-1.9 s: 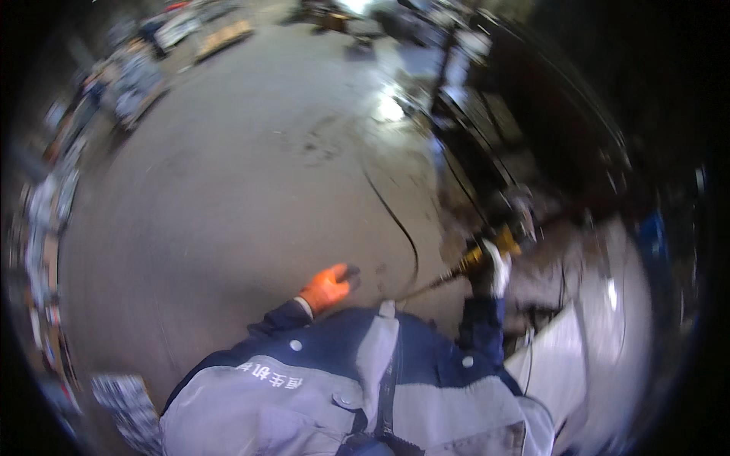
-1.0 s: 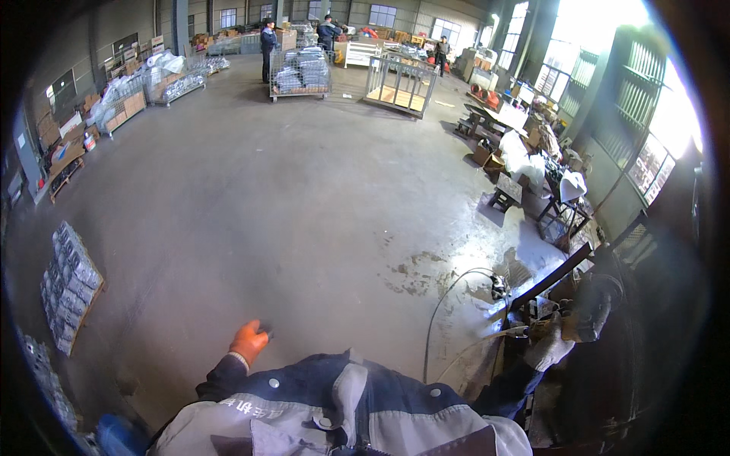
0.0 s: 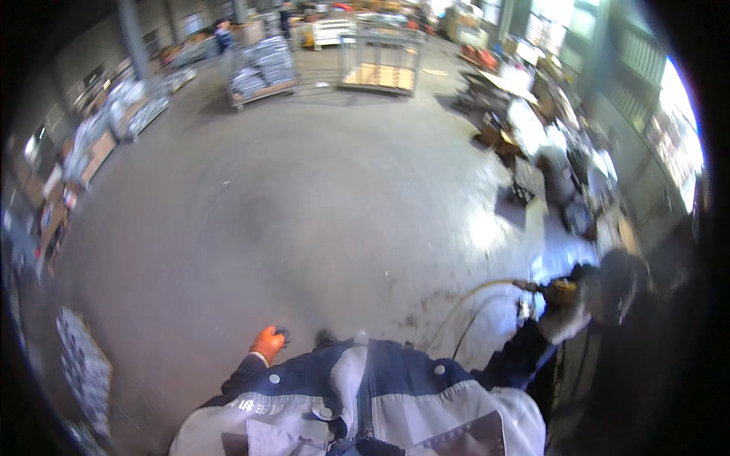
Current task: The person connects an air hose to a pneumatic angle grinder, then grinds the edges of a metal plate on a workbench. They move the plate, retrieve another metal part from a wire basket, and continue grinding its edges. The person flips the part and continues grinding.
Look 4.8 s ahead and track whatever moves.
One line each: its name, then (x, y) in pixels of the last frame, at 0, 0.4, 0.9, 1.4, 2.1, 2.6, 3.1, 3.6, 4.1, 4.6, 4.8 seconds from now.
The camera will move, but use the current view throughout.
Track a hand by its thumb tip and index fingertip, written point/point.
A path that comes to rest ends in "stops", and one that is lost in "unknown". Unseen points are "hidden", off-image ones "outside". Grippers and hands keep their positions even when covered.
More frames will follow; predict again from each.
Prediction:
yellow pneumatic angle grinder: (584, 294) (541, 166) (498, 111) (455, 67) (459, 68) (471, 60) (487, 72) (491, 62) (483, 63) (478, 76) (477, 80)
left hand: (284, 332)/(286, 331) (282, 261)/(280, 266) (323, 169)/(318, 173) (307, 198)/(307, 200) (370, 99)/(368, 102) (378, 104)/(376, 106) (425, 80)/(424, 83) (437, 82)/(436, 84) (440, 81)/(439, 84) (434, 86)/(433, 87) (432, 87)/(431, 88)
right hand: (580, 282)/(582, 290) (550, 175)/(552, 176) (510, 130)/(514, 135) (463, 88)/(468, 89) (460, 90)/(464, 92) (469, 79)/(471, 81) (485, 89)/(488, 91) (491, 77)/(492, 78) (484, 76)/(485, 78) (476, 87)/(478, 90) (475, 90)/(476, 93)

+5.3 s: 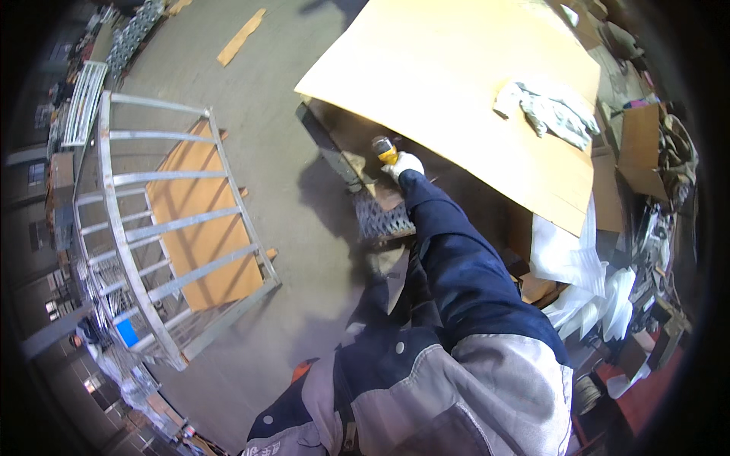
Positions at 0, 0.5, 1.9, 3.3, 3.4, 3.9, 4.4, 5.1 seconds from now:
large cardboard sheet: (468, 91) (479, 82) (568, 274) (584, 268) stops
left hand: (317, 361)/(318, 362) (303, 294)/(306, 297) (412, 227)/(422, 223) (323, 360)/(317, 352) (323, 347)/(321, 343) (290, 338)/(291, 335) (266, 341)/(269, 337) (229, 280)/(233, 277)
right hand: (381, 171)/(395, 161) (501, 165)/(483, 167) (513, 335)/(514, 322) (519, 279)/(513, 275) (507, 268)/(499, 266) (454, 278)/(457, 280) (378, 278)/(390, 280) (365, 201)/(363, 194)

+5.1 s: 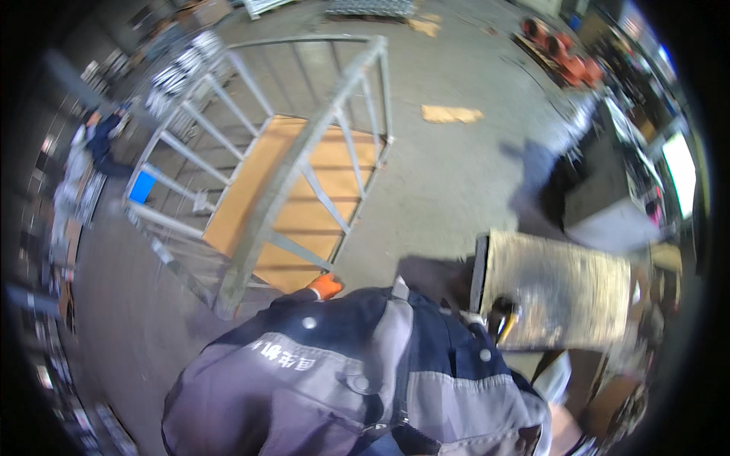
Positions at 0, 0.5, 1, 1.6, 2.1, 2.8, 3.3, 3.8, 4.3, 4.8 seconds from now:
wire basket of metal plates: (182, 74) (182, 74) (182, 74) (182, 74) (182, 74) (182, 74) (182, 74) (182, 74) outside outside
left hand: (341, 285)/(339, 284) (390, 205)/(387, 203) (414, 150)/(412, 150) (439, 129)/(432, 132) (462, 61)/(458, 62) (421, 38)/(417, 37) (396, 47)/(389, 53) (385, 45)/(380, 50) (428, 36)/(428, 44) (438, 1)/(437, 8)
right hand: (457, 320)/(457, 315) (474, 293)/(477, 290) (472, 269)/(473, 269) (498, 245)/(494, 253) (512, 174)/(514, 180) (494, 79)/(496, 83) (412, 6)/(401, 10) (388, 3)/(388, 7) outside/(359, 1) outside

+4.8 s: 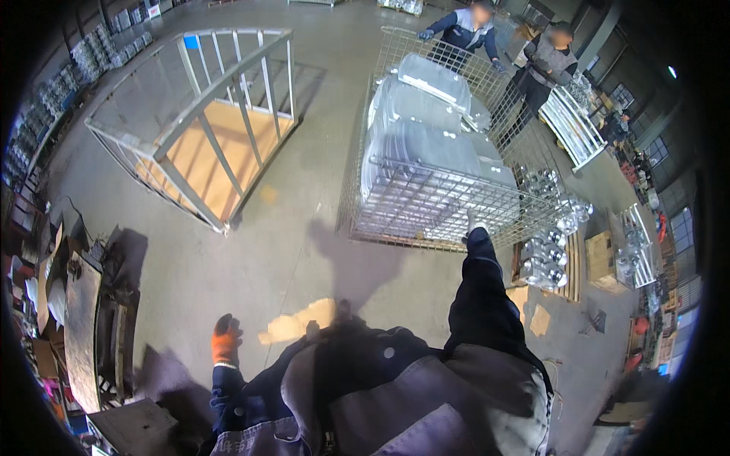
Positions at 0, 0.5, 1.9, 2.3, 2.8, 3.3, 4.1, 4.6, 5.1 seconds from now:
wire basket of metal plates: (439, 160) (437, 180) (465, 144) (470, 152) (495, 131) (510, 108) (520, 124) (514, 122) (489, 125)
left hand: (237, 320)/(233, 314) (284, 293)/(277, 287) (335, 117)/(316, 115) (231, 158)/(218, 169) (339, 121)/(335, 113) (396, 153)/(386, 145) (443, 159)/(432, 157) (481, 175)/(463, 167) (462, 181)/(447, 171)
right hand: (464, 209)/(469, 219) (530, 220)/(539, 222) (524, 196)/(526, 202) (528, 196)/(528, 203) (526, 199)/(529, 205) (538, 206)/(538, 213) (543, 179)/(542, 182) (513, 150)/(517, 144) (490, 155)/(487, 153)

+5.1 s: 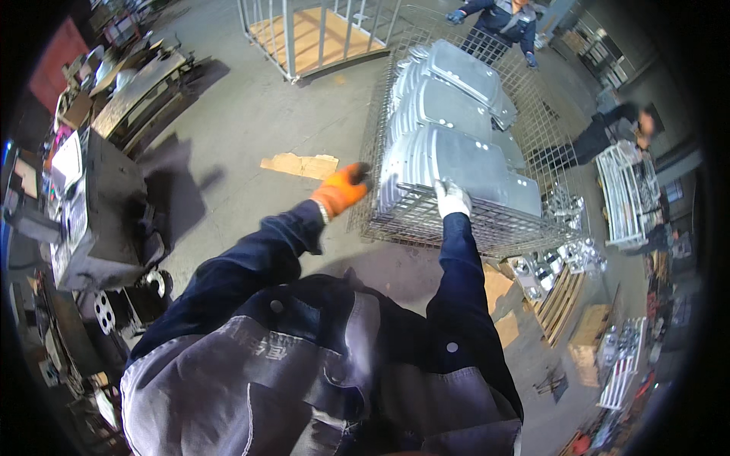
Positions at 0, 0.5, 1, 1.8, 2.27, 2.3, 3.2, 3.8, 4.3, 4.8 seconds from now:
wire basket of metal plates: (456, 148) (438, 132) (446, 116) (288, 37) stops
left hand: (366, 185)/(363, 170) (199, 316)/(200, 320) (187, 244)/(189, 251) (174, 187)/(179, 193) (155, 183)/(155, 188) (150, 178)/(151, 182) (125, 123)/(130, 127) (122, 127)/(131, 136) (124, 132)/(127, 134) (131, 135)/(138, 136)
right hand: (437, 182)/(443, 181) (476, 196)/(485, 203) (447, 166)/(457, 179) (255, 101)/(260, 103) (227, 94)/(237, 91) (225, 93)/(234, 91) (185, 82)/(185, 86) (169, 87)/(174, 98) (169, 90)/(171, 94) (173, 84)/(175, 89)

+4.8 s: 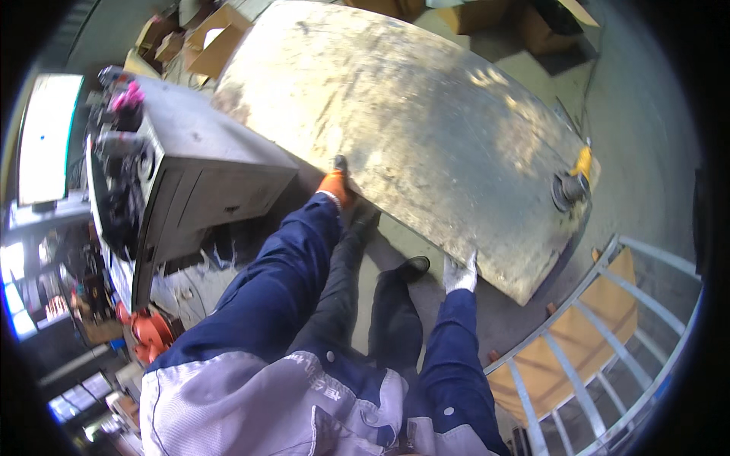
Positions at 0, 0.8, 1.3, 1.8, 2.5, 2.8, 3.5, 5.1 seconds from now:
yellow pneumatic angle grinder: (576, 180) (576, 180) (576, 180) (576, 180) (576, 180) (542, 287) (453, 283) (416, 310)
worn rectangular workbench: (411, 137) (379, 193) (398, 210) (384, 200) (367, 192) (376, 186) (378, 174) (305, 186)
left hand: (334, 162)/(346, 171) (295, 187)/(308, 196) (291, 180)/(308, 189) (302, 182)/(308, 191) (310, 214)/(307, 209) (315, 223)/(315, 214) (307, 193)/(311, 208) (270, 167)/(276, 173)
right hand: (474, 254)/(466, 248) (414, 294)/(407, 288) (393, 302)/(390, 295) (386, 307)/(382, 299) (384, 308)/(381, 309) (530, 298)/(553, 315) (423, 287)/(438, 299) (382, 295)/(386, 287)

